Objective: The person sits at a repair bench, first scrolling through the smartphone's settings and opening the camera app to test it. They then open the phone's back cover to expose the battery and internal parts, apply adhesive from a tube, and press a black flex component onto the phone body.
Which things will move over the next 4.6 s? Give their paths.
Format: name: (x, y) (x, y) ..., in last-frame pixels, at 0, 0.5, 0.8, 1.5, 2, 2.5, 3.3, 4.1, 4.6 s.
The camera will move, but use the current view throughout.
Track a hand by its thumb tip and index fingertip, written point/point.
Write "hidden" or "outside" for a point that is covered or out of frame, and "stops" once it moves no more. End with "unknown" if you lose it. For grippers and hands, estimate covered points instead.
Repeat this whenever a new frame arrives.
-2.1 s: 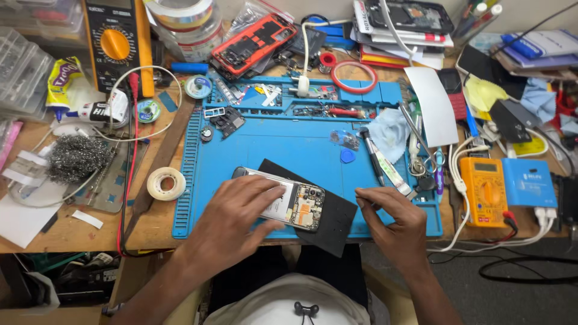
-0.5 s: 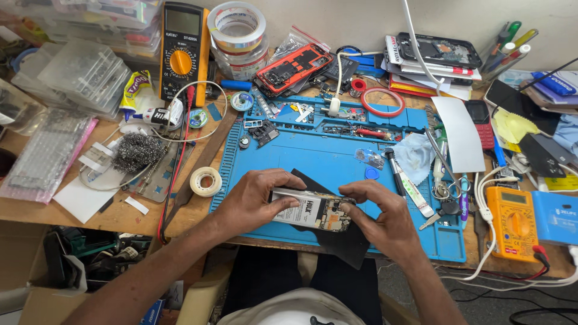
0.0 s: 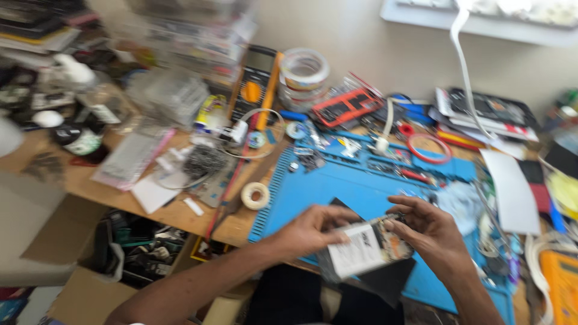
opened smartphone with exposed battery: (366, 247) (369, 224) (369, 230) (359, 241) (359, 241) (359, 241) (360, 224) (367, 224) (365, 223)
black and white adhesive tube: (230, 134) (230, 134) (230, 134) (192, 107) (348, 318) (432, 292) (415, 239) (422, 232) (428, 235)
left hand: (349, 241)/(363, 221) (361, 248)/(355, 225) (295, 236)/(300, 220) (199, 124)/(181, 100) (307, 316)/(313, 308) (293, 214)/(286, 204) (342, 222)/(344, 207) (341, 221)/(365, 217) (336, 211)/(368, 214)
right hand: (386, 224)/(388, 197) (367, 260)/(384, 211) (372, 255)/(378, 209) (399, 266)/(406, 232) (351, 319)/(350, 309) (431, 296)/(440, 292) (410, 240)/(416, 229) (415, 232)/(420, 224) (422, 234)/(427, 226)

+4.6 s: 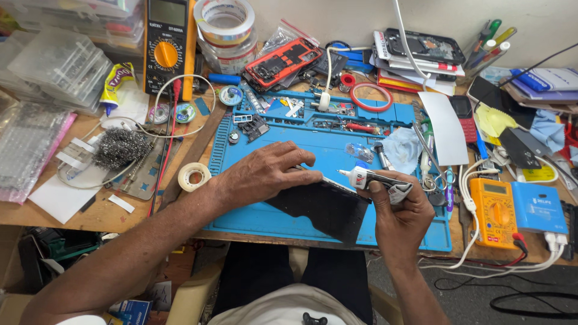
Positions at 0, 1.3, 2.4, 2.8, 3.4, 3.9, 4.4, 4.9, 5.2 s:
black and white adhesive tube: (377, 182) (344, 182) (342, 182) (344, 181) (347, 183) (349, 185) (402, 189) (406, 203) (417, 208)
left hand: (288, 176)/(320, 174) (296, 177)/(311, 171) (301, 177)/(311, 169) (301, 178)/(311, 169) (296, 178)/(310, 170) (297, 176)/(312, 167) (294, 175)/(313, 172) (285, 180)/(309, 176) (284, 178)/(310, 175)
right hand: (372, 184)/(376, 175) (340, 184)/(345, 173) (339, 183)/(343, 171) (342, 183)/(346, 172) (346, 186)/(348, 173) (352, 187)/(353, 174) (406, 189)/(401, 179) (408, 204)/(404, 193) (423, 209)/(415, 196)

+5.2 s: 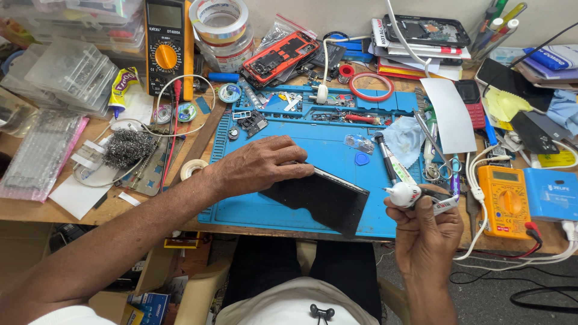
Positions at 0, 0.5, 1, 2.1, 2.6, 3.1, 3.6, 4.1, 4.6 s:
black and white adhesive tube: (418, 198) (443, 204) (434, 204) (395, 198) (352, 226) (328, 223) stops
small blue tube cap: hidden hidden hidden (235, 183) (267, 214) (274, 216) (274, 216) (274, 218) (272, 220)
left hand: (286, 172)/(310, 168) (286, 170)/(309, 166) (283, 172)/(309, 166) (212, 191)/(212, 168) (272, 222)/(274, 211) (277, 217)/(284, 212) (279, 218)/(284, 210) (279, 218)/(284, 212) (278, 222)/(283, 217)
right hand: (427, 199)/(420, 186) (455, 206)/(444, 196) (446, 207)/(437, 194) (392, 197)/(400, 184) (352, 226)/(350, 211) (327, 223)/(322, 211) stops

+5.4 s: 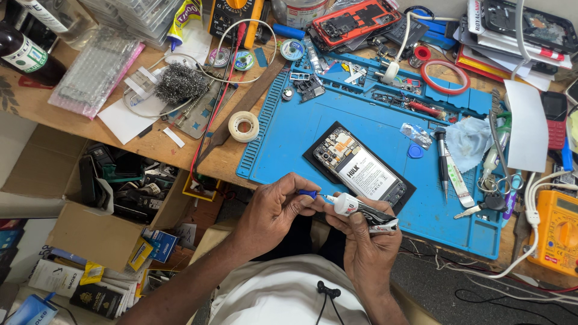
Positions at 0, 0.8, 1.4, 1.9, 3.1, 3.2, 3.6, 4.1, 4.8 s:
opened smartphone with exposed battery: (359, 169) (356, 170) (358, 171) (363, 166) (370, 175) stops
black and white adhesive tube: (362, 211) (251, 118) (165, 55) stops
small blue tube cap: (307, 193) (212, 122) (141, 69) stops
left hand: (310, 195)/(315, 191) (253, 140)/(240, 125) (249, 104)/(254, 79) (341, 162)/(349, 146) (344, 165)/(351, 147) (344, 166)/(354, 149) (345, 166)/(355, 159) (344, 167)/(351, 155) (342, 167)/(350, 157)
right hand: (357, 212)/(356, 198) (361, 207)/(385, 174) (362, 212)/(382, 171) (398, 197)/(393, 176) (376, 172)/(381, 174) (377, 173)/(380, 173) (377, 171)/(379, 173) (376, 169)/(381, 173) (368, 169)/(377, 171)

